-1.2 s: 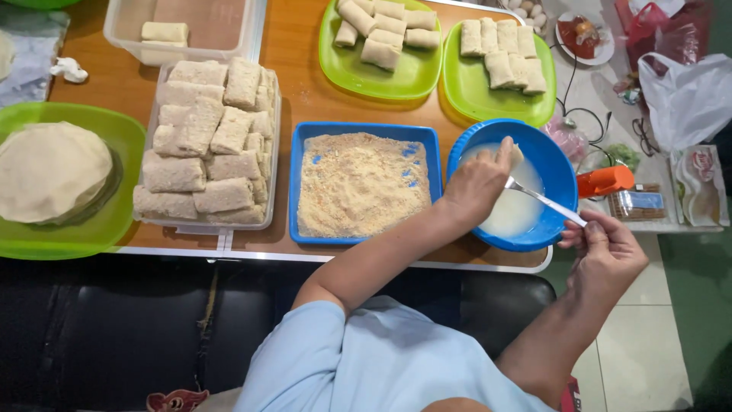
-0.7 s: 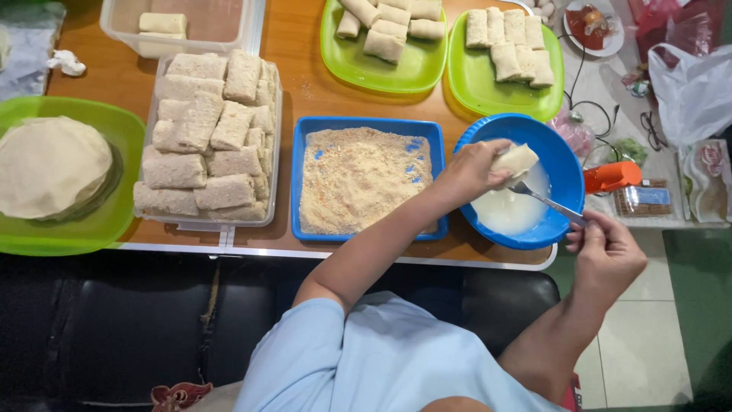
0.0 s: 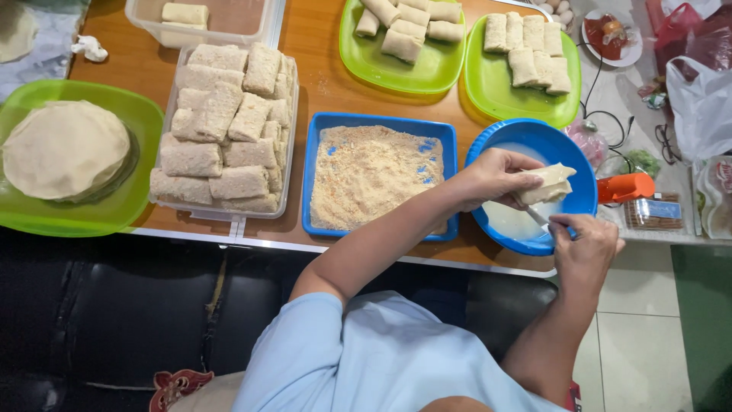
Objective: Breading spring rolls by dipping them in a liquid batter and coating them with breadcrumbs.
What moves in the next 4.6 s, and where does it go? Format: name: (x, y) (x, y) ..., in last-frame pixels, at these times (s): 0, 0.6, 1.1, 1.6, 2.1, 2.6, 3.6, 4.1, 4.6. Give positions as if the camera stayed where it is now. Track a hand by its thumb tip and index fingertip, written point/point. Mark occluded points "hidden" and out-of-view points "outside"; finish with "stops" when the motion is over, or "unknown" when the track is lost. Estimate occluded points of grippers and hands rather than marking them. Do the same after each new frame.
pale spring roll: (546, 183) (545, 204) (548, 190) (551, 189) (551, 187) (556, 184) (546, 185) (549, 180) (450, 166)
left hand: (541, 179)/(548, 173) (548, 201)/(551, 189) (539, 200)/(532, 183) (540, 196)/(545, 173) (550, 196)/(547, 165) (546, 195)/(552, 166) (533, 191)/(538, 167) (536, 181)/(536, 159) (433, 169)/(440, 146)
right hand: (558, 219)/(560, 217) (576, 192)/(556, 179) (556, 200)/(554, 181) (567, 192)/(560, 172) (562, 198)/(558, 179) (556, 200)/(566, 176) (558, 198)/(558, 175) (561, 186)/(562, 169) (460, 182)/(465, 155)

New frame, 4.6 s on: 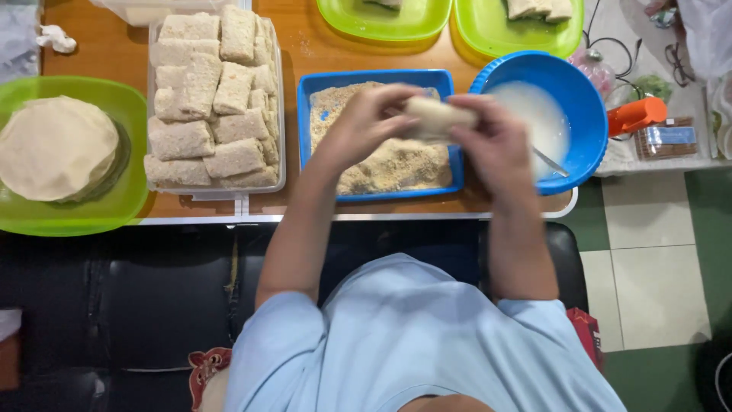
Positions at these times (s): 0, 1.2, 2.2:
pale spring roll: (438, 118) (373, 145) hidden
left hand: (420, 123)/(426, 97) (354, 117)/(354, 109) (362, 180)/(369, 137)
right hand: (450, 134)/(453, 104) (360, 109)/(363, 108) (386, 179)/(381, 140)

